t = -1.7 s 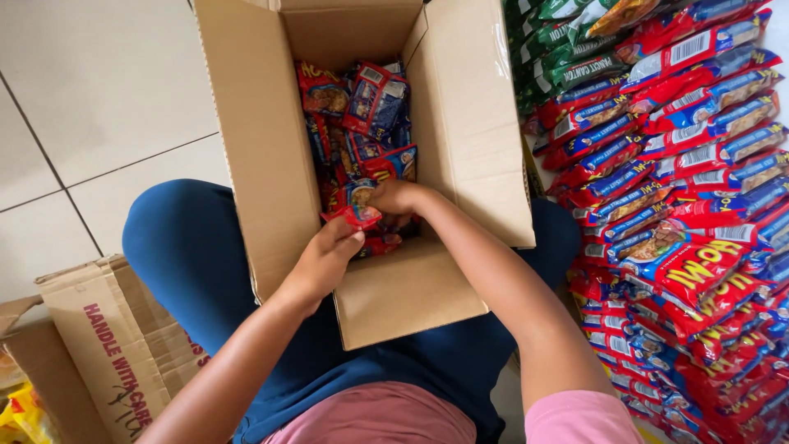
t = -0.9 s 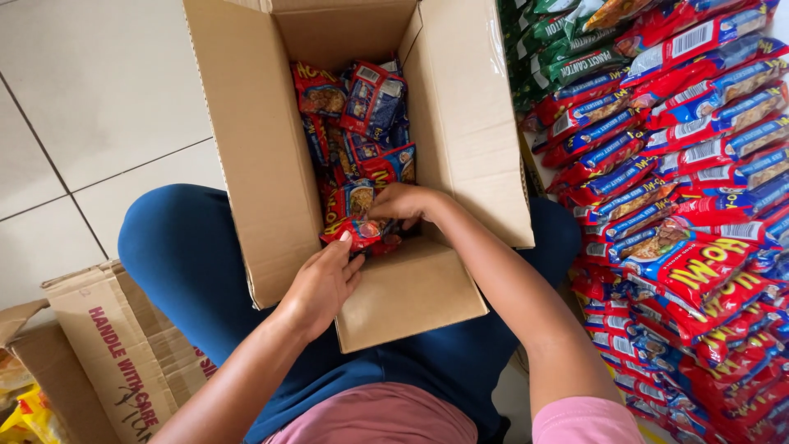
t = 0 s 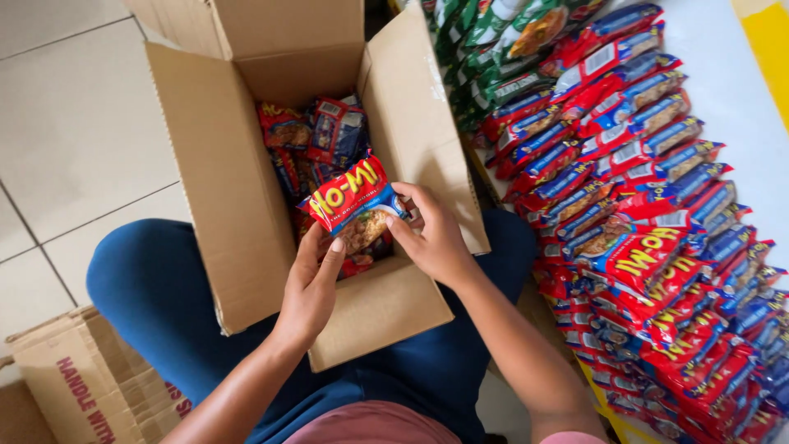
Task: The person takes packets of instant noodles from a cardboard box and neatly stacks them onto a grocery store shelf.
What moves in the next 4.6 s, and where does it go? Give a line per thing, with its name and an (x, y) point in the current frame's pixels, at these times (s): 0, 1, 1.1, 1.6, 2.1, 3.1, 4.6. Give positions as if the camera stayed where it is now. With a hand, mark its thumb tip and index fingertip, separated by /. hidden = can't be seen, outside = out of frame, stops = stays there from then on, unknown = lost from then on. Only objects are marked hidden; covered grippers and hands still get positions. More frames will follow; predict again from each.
red Ho-Mi noodle packet: (354, 206) (583, 224) (586, 230) (592, 247) (595, 251) (602, 228) (613, 228)
left hand: (337, 242)/(332, 216) (597, 187)/(599, 177) (608, 193)/(611, 181) (615, 221)/(613, 208) (615, 224)/(617, 213) (600, 198)/(595, 197) (298, 218)/(320, 228)
right hand: (389, 219)/(393, 187) (541, 284)/(603, 258) (538, 283)/(598, 257) (527, 274)/(585, 254) (528, 272)/(586, 253) (531, 272)/(573, 249) (313, 215)/(309, 209)

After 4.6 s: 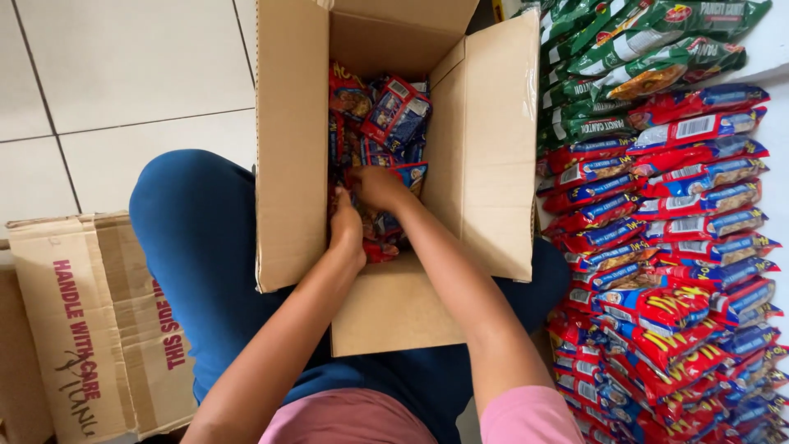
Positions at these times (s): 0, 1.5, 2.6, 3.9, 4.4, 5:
red Ho-Mi noodle packet: (357, 203) (359, 203) (429, 213) (695, 310) (689, 301) (671, 300)
left hand: (339, 187)/(355, 202) (343, 207)/(351, 202) (380, 225)/(392, 207) (715, 285)/(719, 277) (692, 288)/(707, 274) (684, 291)/(695, 278)
right hand: (352, 186)/(348, 177) (365, 182)/(350, 171) (485, 228)/(474, 206) (618, 334)/(678, 331) (614, 317)/(671, 316) (607, 304)/(660, 301)

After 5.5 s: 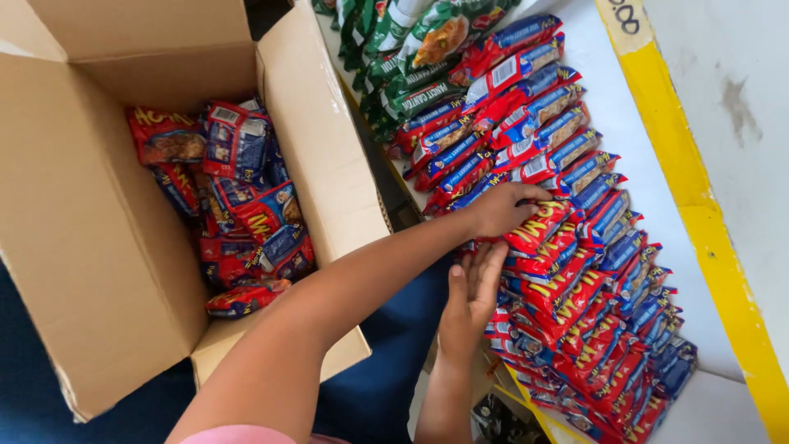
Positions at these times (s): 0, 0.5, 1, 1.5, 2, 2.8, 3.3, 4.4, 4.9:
red Ho-Mi noodle packet: (536, 227) (505, 217) stops
red Ho-Mi noodle packet: (247, 298) (247, 298) (247, 298) (242, 287) (249, 285) (228, 250) (262, 218) (513, 223) (506, 222)
left hand: (538, 211)/(551, 197) (369, 151)/(380, 145) (204, 251)/(216, 244) (203, 267)/(218, 286) (204, 268)/(219, 284) (197, 287)/(192, 265) (229, 276)/(218, 251) (452, 242)/(460, 224) (445, 235)/(455, 224)
right hand: (456, 267)/(503, 241) (404, 278)/(413, 241) (232, 250)/(223, 241) (246, 286)/(269, 288) (246, 282)/(262, 289) (252, 233)/(251, 229) (268, 245)/(275, 210) (485, 257)/(511, 237) (480, 251)/(497, 233)

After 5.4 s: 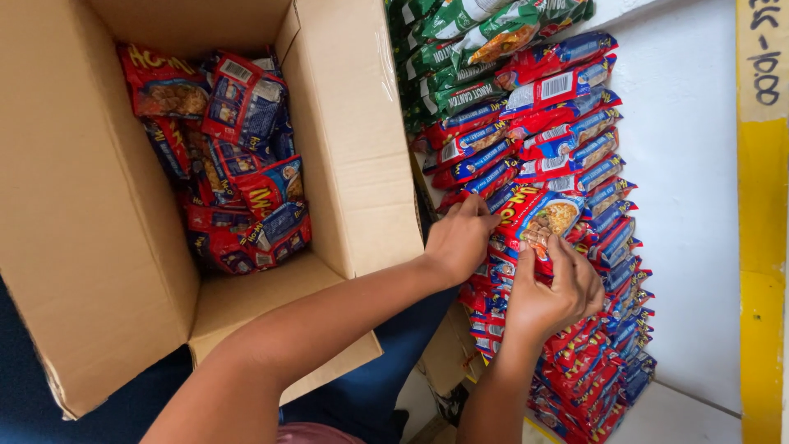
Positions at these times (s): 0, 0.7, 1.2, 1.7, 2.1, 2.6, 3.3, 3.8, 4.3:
red Ho-Mi noodle packet: (538, 221) (549, 201) stops
red Ho-Mi noodle packet: (244, 101) (244, 101) (244, 101) (238, 67) (254, 76) (253, 84) (278, 93) (416, 144) (540, 196)
left hand: (486, 232)/(499, 221) (484, 242)/(495, 211) (315, 121)/(316, 106) (215, 95)/(200, 87) (223, 105)/(199, 89) (216, 107)/(220, 101) (233, 147)/(216, 127) (377, 253)/(372, 214) (509, 286)/(542, 256)
right hand: (526, 249)/(551, 240) (523, 253)/(561, 239) (342, 184)/(339, 160) (263, 120)/(263, 107) (267, 131)/(264, 110) (261, 133)/(262, 110) (286, 157)/(290, 134) (372, 224)/(385, 183) (501, 240)/(484, 213)

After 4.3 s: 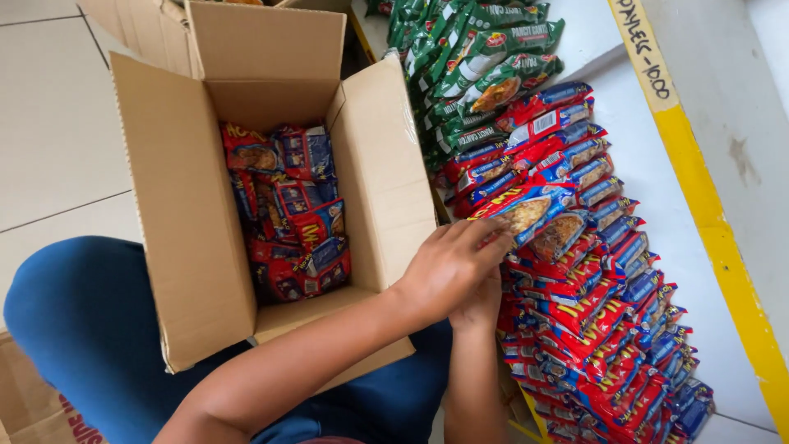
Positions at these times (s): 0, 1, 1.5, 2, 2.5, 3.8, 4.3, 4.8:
red Ho-Mi noodle packet: (523, 213) (533, 205) (534, 203) (529, 203) (505, 212) stops
red Ho-Mi noodle packet: (249, 149) (249, 149) (249, 149) (249, 149) (249, 149) (239, 181) (237, 185) (245, 181)
left hand: (488, 264)/(506, 235) (513, 232)/(534, 213) (512, 226)/(527, 207) (507, 229)/(528, 210) (490, 222)/(490, 188) (220, 199)/(189, 186) (225, 199)/(181, 196) (238, 205)/(196, 200)
right hand: (491, 249)/(473, 228) (497, 252)/(487, 234) (498, 250)/(499, 228) (498, 249)/(490, 225) (494, 268)/(488, 236) (259, 185)/(263, 184) (262, 185)/(263, 192) (269, 179)/(272, 175)

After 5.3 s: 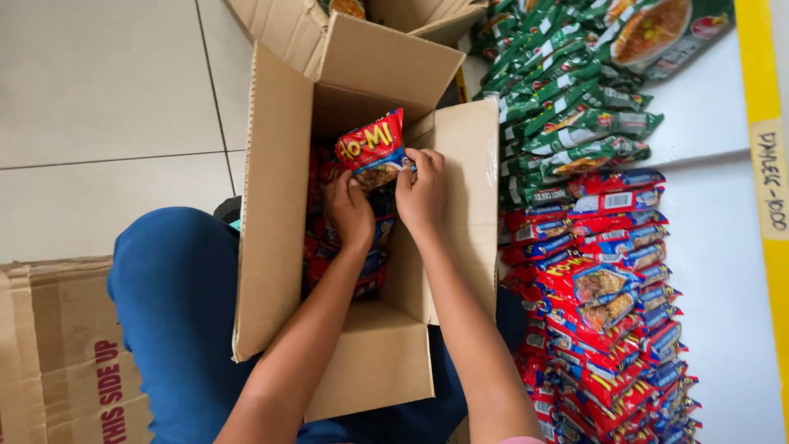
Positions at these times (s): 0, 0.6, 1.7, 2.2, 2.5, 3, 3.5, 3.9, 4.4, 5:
red Ho-Mi noodle packet: (372, 150) (510, 192) (613, 255) (609, 254) (605, 251) (614, 246) (594, 228) stops
red Ho-Mi noodle packet: (330, 153) (330, 153) (330, 153) (330, 153) (330, 153) (330, 153) (330, 153) (330, 153) (319, 154) (306, 155)
left hand: (351, 181)/(348, 171) (460, 178)/(465, 162) (609, 226)/(618, 227) (610, 225)/(614, 228) (600, 221)/(604, 225) (607, 219)/(609, 220) (599, 211)/(598, 211) (428, 134)/(429, 127) (341, 164)/(318, 144) (321, 167)/(297, 150)
right hand: (408, 166)/(408, 150) (489, 264)/(518, 233) (544, 269)/(589, 257) (540, 256)/(577, 244) (538, 255)/(572, 243) (547, 249)/(578, 238) (551, 262)/(571, 242) (484, 209)/(486, 177) (347, 125)/(337, 107) (312, 139)/(298, 111)

